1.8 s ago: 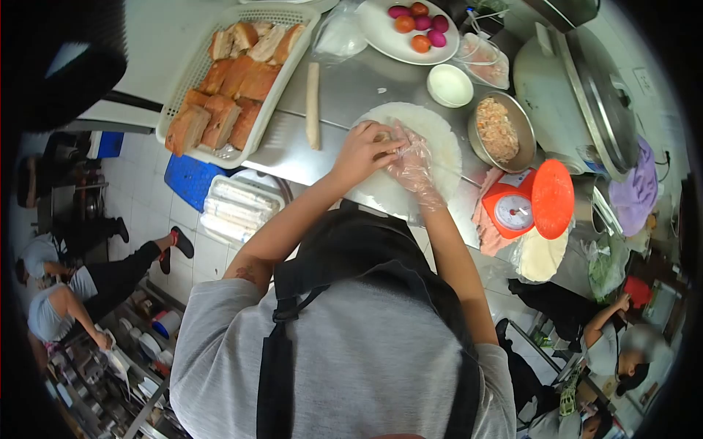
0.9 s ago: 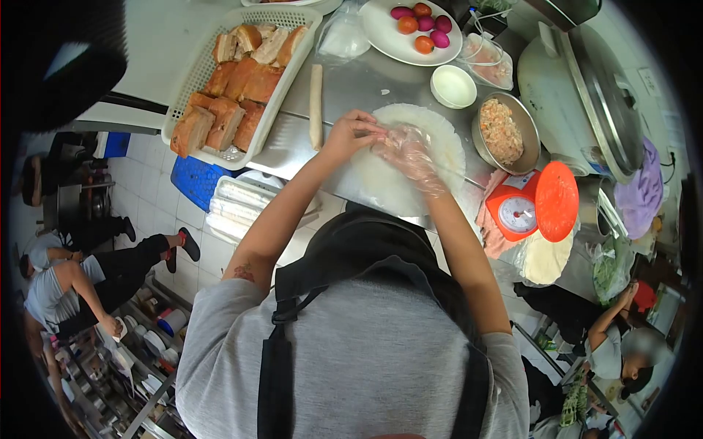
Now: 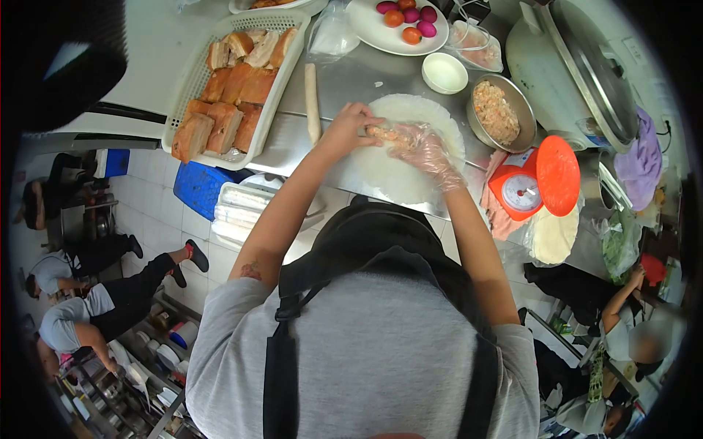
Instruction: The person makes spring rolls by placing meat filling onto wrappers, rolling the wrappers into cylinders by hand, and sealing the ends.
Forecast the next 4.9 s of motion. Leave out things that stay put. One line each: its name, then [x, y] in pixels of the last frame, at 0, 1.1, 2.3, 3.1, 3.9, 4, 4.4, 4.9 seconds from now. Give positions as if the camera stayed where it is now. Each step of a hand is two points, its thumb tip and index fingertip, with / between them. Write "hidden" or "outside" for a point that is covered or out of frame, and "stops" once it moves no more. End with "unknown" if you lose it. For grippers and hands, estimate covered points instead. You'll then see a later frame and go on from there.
portion of minced meat filling: [389, 134] [405, 138] [417, 145] [416, 145] [420, 146] stops
left hand: [379, 143]/[382, 126] [399, 145]/[402, 139] [414, 150]/[417, 140] [418, 154]/[422, 142] [432, 158]/[437, 148] [432, 160]/[438, 149] [425, 160]/[431, 146] [431, 156]/[436, 146]
right hand: [395, 142]/[394, 129] [406, 148]/[419, 132] [428, 156]/[433, 147] [440, 159]/[443, 143] [445, 164]/[448, 150] [446, 164]/[450, 150] [440, 168]/[451, 142] [444, 163]/[447, 150]

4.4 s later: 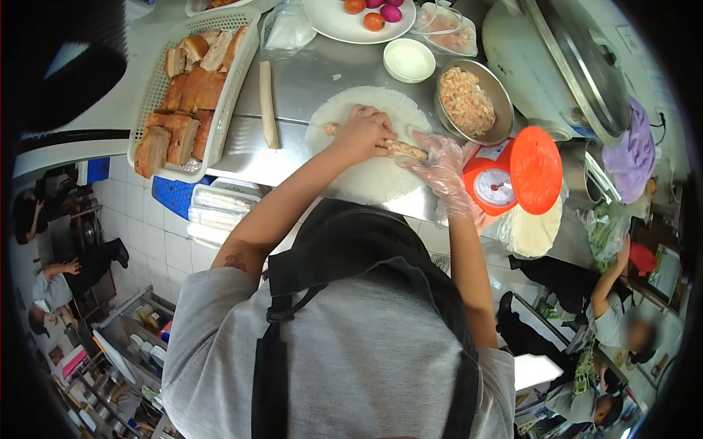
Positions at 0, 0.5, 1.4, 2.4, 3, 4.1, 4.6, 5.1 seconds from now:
portion of minced meat filling: [382, 143] [385, 142] [375, 140] [360, 139] [359, 133] [353, 133] [354, 133] [364, 138]
left hand: [387, 156]/[394, 140] [393, 152]/[399, 140] [374, 149]/[382, 136] [341, 141]/[348, 127] [330, 134]/[335, 123] [320, 136]/[326, 120] [316, 132]/[324, 114] [343, 141]/[349, 126]
right hand: [403, 164]/[415, 136] [407, 158]/[411, 144] [384, 152]/[392, 142] [352, 143]/[362, 134] [339, 133]/[351, 129] [328, 136]/[339, 119] [337, 137]/[346, 126] [359, 148]/[369, 136]

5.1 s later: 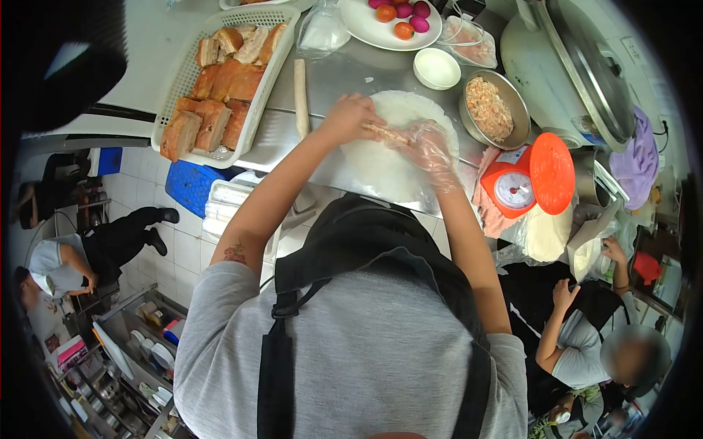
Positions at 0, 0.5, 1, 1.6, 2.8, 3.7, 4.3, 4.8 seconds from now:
round white spring roll wrapper: [399, 147] [399, 147] [399, 147] [399, 147] [405, 138] [406, 116] [406, 123] [408, 124]
portion of minced meat filling: [395, 137] [406, 140] [411, 143] [411, 142] [406, 140] hidden hidden hidden
left hand: [374, 140]/[381, 126] [404, 149]/[406, 139] [407, 151]/[417, 133] [436, 162]/[439, 153] [383, 149]/[390, 144] [364, 110]/[398, 74] [364, 111]/[393, 76] [380, 104]/[386, 78]
right hand: [390, 147]/[399, 136] [415, 152]/[420, 139] [440, 164]/[444, 149] [449, 163]/[454, 152] [412, 185]/[428, 162] [423, 137]/[424, 122] [378, 133]/[378, 118] [354, 135]/[359, 118]

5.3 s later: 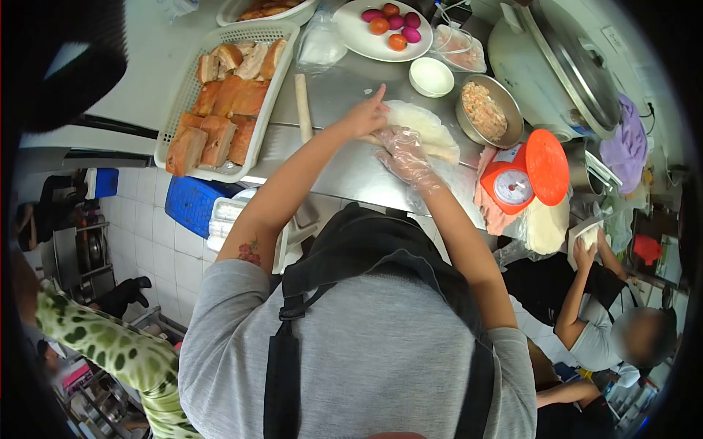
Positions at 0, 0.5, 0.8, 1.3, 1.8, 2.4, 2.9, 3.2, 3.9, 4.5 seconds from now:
left hand: [385, 122]/[383, 84] [391, 141]/[396, 90] [405, 149]/[405, 99] [411, 133]/[418, 127] [405, 145]/[424, 104] [397, 147]/[424, 106] [398, 149]/[425, 109] [397, 149]/[425, 110] [390, 118]/[396, 103] [391, 144]/[400, 124]
right hand: [380, 150]/[380, 135] [404, 162]/[398, 144] [431, 159]/[431, 142] [430, 165]/[428, 147] [422, 160]/[421, 145] [424, 167]/[426, 158] [449, 181]/[452, 168] [418, 166]/[421, 156] [364, 158]/[363, 138] [441, 184]/[449, 171]

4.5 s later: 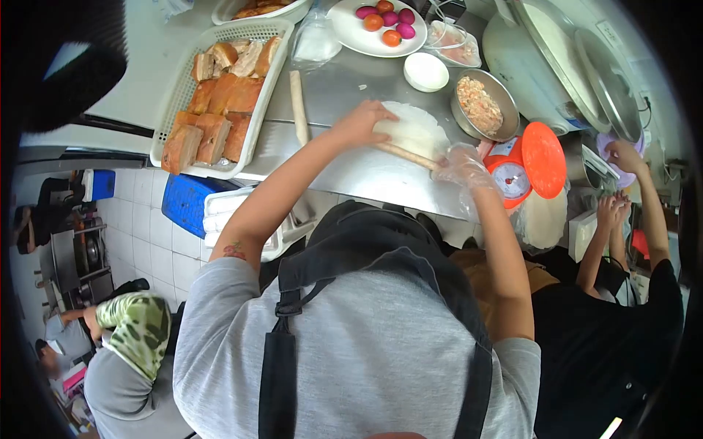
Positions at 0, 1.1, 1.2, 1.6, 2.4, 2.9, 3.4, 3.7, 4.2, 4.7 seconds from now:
round white spring roll wrapper: [403, 137] [395, 130] [398, 130] [399, 134] [395, 131] [393, 128] stops
left hand: [387, 138]/[395, 119] [377, 146]/[387, 139] [379, 151]/[389, 143] [380, 149]/[388, 137] [378, 146]/[392, 128] [380, 136]/[390, 119] [377, 135]/[379, 124] [369, 130]/[371, 121] [376, 138]/[383, 120] [376, 139]/[384, 122]
right hand: [437, 178]/[445, 165] [399, 149]/[404, 148] [406, 153]/[410, 149] [445, 177]/[450, 164] [407, 142]/[406, 138] [398, 143]/[400, 136] [402, 131]/[401, 130] [389, 133]/[388, 128] [412, 147]/[411, 138] [434, 137]/[446, 114]

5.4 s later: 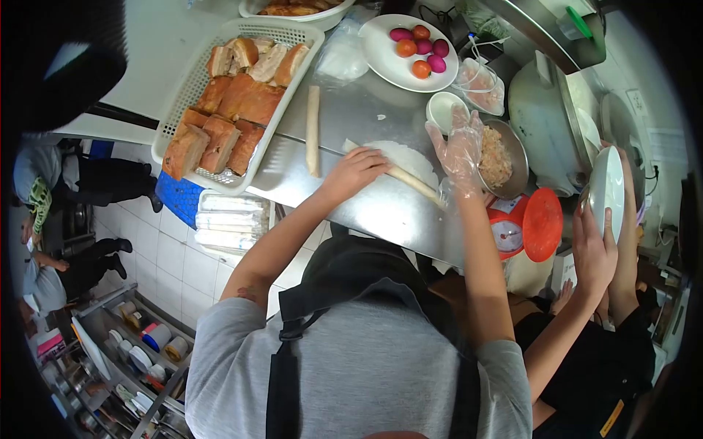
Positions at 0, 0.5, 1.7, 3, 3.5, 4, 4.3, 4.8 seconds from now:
right hand: [430, 126]/[457, 106] [390, 196]/[400, 154] [423, 219]/[417, 174] [430, 132]/[447, 123] [431, 149]/[430, 134] [383, 182]/[374, 147] [383, 185]/[373, 146] [380, 188]/[367, 142]

